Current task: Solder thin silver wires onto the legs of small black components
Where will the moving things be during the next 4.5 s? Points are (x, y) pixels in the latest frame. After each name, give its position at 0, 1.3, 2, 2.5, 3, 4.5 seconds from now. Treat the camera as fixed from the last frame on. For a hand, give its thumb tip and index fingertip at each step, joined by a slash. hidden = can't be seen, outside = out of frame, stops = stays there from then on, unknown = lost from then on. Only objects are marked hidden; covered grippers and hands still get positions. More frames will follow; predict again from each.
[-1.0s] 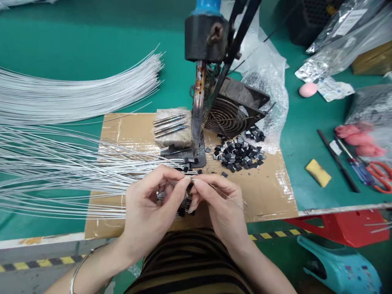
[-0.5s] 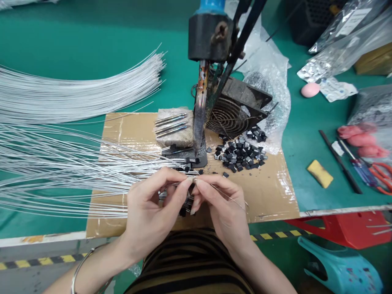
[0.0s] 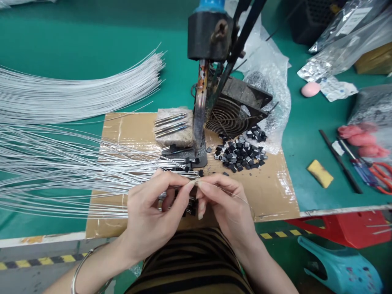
thin silver solder wire: hidden (265, 191) (260, 194) (261, 194) (242, 190) (228, 183)
pair of silver-white wires: (174, 187) (171, 178) (172, 179) (172, 180) (174, 181) (174, 168)
small black component: (225, 173) (225, 173) (230, 174) (229, 171) (207, 174) (197, 160)
left hand: (187, 188)/(192, 191) (184, 177)/(187, 177) (184, 179)/(186, 180) (186, 179)/(187, 181) (188, 180)/(189, 184) (191, 167)/(190, 173)
right hand: (200, 184)/(199, 188) (257, 171)/(233, 174) (230, 175)/(232, 175) (230, 173)/(231, 171) (210, 175)/(210, 173) (225, 175)/(223, 186)

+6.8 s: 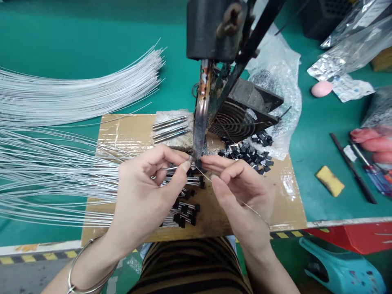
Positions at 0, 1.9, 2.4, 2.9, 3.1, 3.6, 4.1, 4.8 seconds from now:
thin silver solder wire: (236, 199) hidden hidden hidden (245, 200) (225, 197) (225, 198) (227, 199)
small black component: (197, 165) hidden hidden hidden (187, 167) (196, 165) stops

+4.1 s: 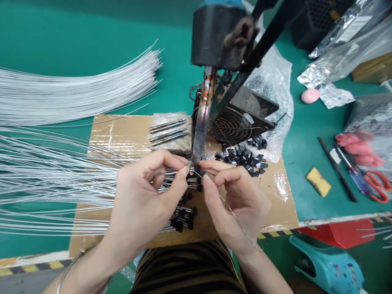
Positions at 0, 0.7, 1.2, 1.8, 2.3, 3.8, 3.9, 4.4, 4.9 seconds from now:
thin silver solder wire: (224, 202) (226, 204) (225, 202) (225, 204) (221, 204) (229, 199) (236, 200) (227, 208) (226, 210)
right hand: (206, 181)/(211, 190) (205, 182)/(210, 189) (206, 184)/(210, 190) (206, 182)/(210, 191) (204, 185)/(207, 192) (231, 179)/(230, 193) (226, 181)/(224, 190) (214, 190)/(216, 199) (211, 191)/(213, 198)

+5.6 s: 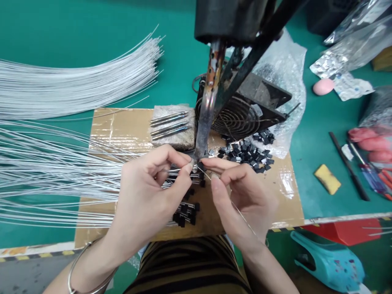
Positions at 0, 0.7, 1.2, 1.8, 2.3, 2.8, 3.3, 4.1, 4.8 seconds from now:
thin silver solder wire: (232, 203) (230, 202) (230, 204) (230, 205) (227, 205) (224, 205) stops
right hand: (213, 180)/(216, 190) (213, 178)/(216, 191) (213, 182)/(216, 192) (213, 182)/(215, 191) (210, 183)/(213, 191) (207, 185)/(211, 191) stops

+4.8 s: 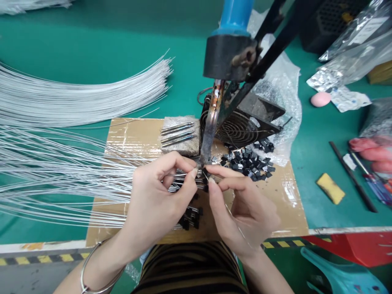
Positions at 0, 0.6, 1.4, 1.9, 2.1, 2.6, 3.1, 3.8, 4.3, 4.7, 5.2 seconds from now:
thin silver solder wire: (226, 206) (300, 188) (280, 187) (283, 188) (284, 192) (292, 205) (234, 229) (228, 224) (236, 203) (238, 227) (237, 222)
pair of silver-white wires: (179, 175) (165, 177) hidden hidden hidden hidden hidden hidden hidden hidden hidden
pair of silver-white wires: hidden hidden (131, 106) (114, 101) (128, 123) (101, 158) (154, 208) (175, 207) (172, 196) (175, 196) (177, 197)
left hand: (195, 173)/(195, 179) (175, 178)/(179, 177) (136, 97)/(129, 114) (138, 98)/(134, 98) (149, 116)/(147, 119) (132, 148)/(127, 155) (177, 208)/(168, 216) (193, 212)/(194, 213) (194, 195)/(190, 205) (196, 195)/(195, 207) (196, 196)/(192, 202)
right hand: (210, 187)/(214, 192) (343, 186)/(286, 175) (300, 177)/(264, 176) (298, 179)/(267, 179) (298, 181)/(268, 180) (308, 197)/(277, 193) (200, 215)/(206, 225) (202, 210)/(205, 221) (250, 185)/(214, 192) (204, 199)/(196, 195) (204, 199)/(199, 197)

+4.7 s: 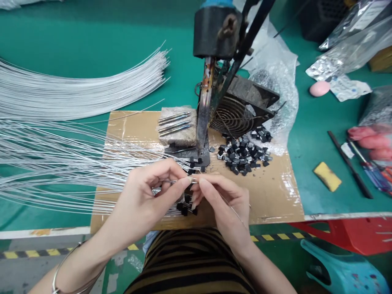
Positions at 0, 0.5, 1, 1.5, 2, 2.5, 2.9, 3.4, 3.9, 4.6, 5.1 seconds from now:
thin silver solder wire: (232, 207) (231, 204) (240, 203) (243, 197) (240, 198) (234, 200) (242, 202) (245, 203) (244, 201) (236, 200) (243, 190)
left hand: (192, 180)/(191, 191) (192, 181)/(189, 188) (194, 183)/(190, 191) (190, 181)/(189, 188) (190, 176)/(189, 182) (189, 180)/(191, 186) (190, 181)/(191, 187) (190, 179)/(191, 184) stops
right hand: (200, 184)/(192, 180) (200, 184)/(196, 182) (203, 181)/(198, 186) (202, 180)/(198, 181) (209, 175)/(199, 175) (200, 181)/(197, 179) (202, 179)/(199, 181) (203, 178)/(198, 180) (203, 178)/(199, 180) (203, 181)/(199, 178) (226, 171)/(209, 175)

